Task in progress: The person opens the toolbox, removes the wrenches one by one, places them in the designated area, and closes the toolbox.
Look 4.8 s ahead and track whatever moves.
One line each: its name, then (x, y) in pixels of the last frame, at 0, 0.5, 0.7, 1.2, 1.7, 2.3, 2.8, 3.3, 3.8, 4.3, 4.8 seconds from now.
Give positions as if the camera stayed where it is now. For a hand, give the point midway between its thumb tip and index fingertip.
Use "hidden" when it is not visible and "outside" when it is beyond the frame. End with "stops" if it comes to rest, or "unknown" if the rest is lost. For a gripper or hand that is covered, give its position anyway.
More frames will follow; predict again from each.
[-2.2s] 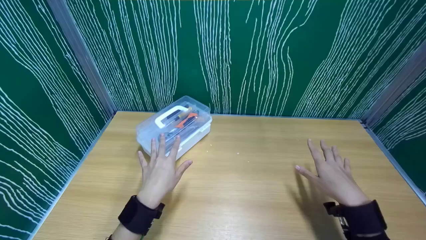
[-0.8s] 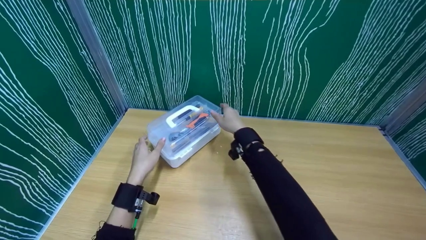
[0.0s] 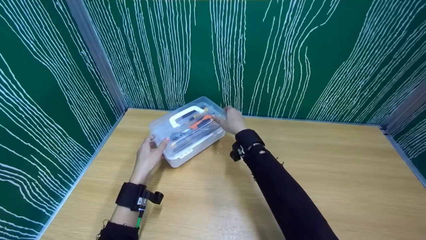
white toolbox with clear lid: (188, 131) (202, 135) (207, 137) (221, 144) (231, 152) (233, 152) (234, 154) (244, 161) (253, 175) (256, 180) (255, 184)
orange-handled adjustable wrench: (194, 126) (206, 131) (211, 133) (223, 141) (233, 151) (232, 151) (233, 152) (240, 157) (245, 167) (248, 172) (248, 176)
left hand: (168, 135) (178, 137) (183, 138) (193, 139) (202, 140) (205, 148) (205, 146) (212, 138) (230, 135) (239, 136) (241, 138)
right hand: (227, 111) (244, 119) (251, 124) (267, 140) (280, 158) (275, 128) (277, 134) (292, 155) (297, 187) (296, 204) (296, 210)

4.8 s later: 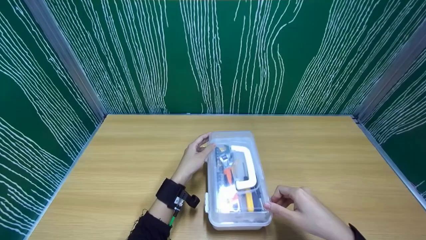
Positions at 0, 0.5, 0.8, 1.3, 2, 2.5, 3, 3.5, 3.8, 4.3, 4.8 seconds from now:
left hand: (221, 137) (222, 142) (236, 164) (264, 203) (263, 202) (264, 202) (262, 202) (262, 202) (261, 200) (239, 176) (235, 173)
right hand: (276, 202) (277, 177) (270, 166) (267, 168) (268, 170) (269, 170) (271, 168) (274, 166) (275, 166) (278, 168) (278, 170)

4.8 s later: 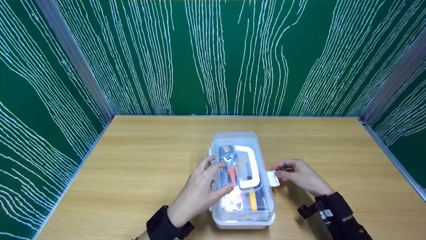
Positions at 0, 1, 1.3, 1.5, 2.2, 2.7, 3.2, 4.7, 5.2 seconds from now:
left hand: (238, 173) (239, 172) (239, 173) (239, 173) (239, 173) (239, 173) (242, 175) (240, 172) (256, 181)
right hand: (281, 171) (274, 178) (273, 177) (273, 173) (274, 171) (274, 172) (276, 172) (276, 166) (276, 162)

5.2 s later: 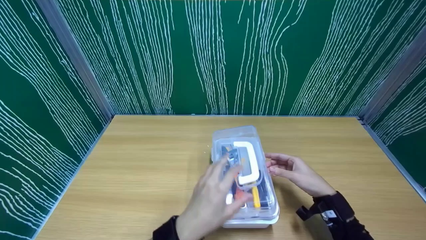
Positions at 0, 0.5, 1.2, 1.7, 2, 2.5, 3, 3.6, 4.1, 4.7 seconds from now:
white toolbox with clear lid: (244, 178) (244, 178) (242, 177) (241, 176) (240, 176) (238, 176) stops
left hand: (256, 179) (289, 214) (282, 199) (281, 202) (277, 202) (270, 198) (264, 196) (258, 195) (252, 193) (246, 191)

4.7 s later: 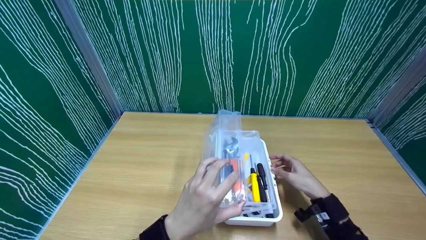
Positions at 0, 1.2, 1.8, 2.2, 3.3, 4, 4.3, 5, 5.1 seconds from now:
white toolbox with clear lid: (240, 174) (237, 174) (231, 175) (227, 176) (221, 179) stops
orange-handled adjustable wrench: (234, 165) (227, 163) (217, 161) (209, 161) (186, 163) (182, 166) stops
left hand: (250, 189) (227, 183) (205, 175) (193, 177) (181, 194) (183, 197) (181, 196) (172, 184) (174, 182)

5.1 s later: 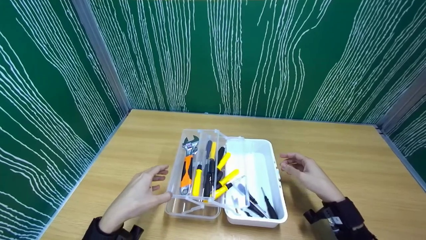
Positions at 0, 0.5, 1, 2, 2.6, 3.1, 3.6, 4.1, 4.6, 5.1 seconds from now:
orange-handled adjustable wrench: (188, 163) (188, 163) (188, 163) (188, 163) (187, 163) (186, 163) (186, 163) (184, 161) (184, 156) (189, 147)
left hand: (180, 179) (188, 160) (199, 152) (201, 149) (203, 148) (201, 149) (201, 148) (200, 146) (198, 143) (201, 134)
right hand: (288, 159) (290, 156) (290, 157) (275, 150) (272, 146) stops

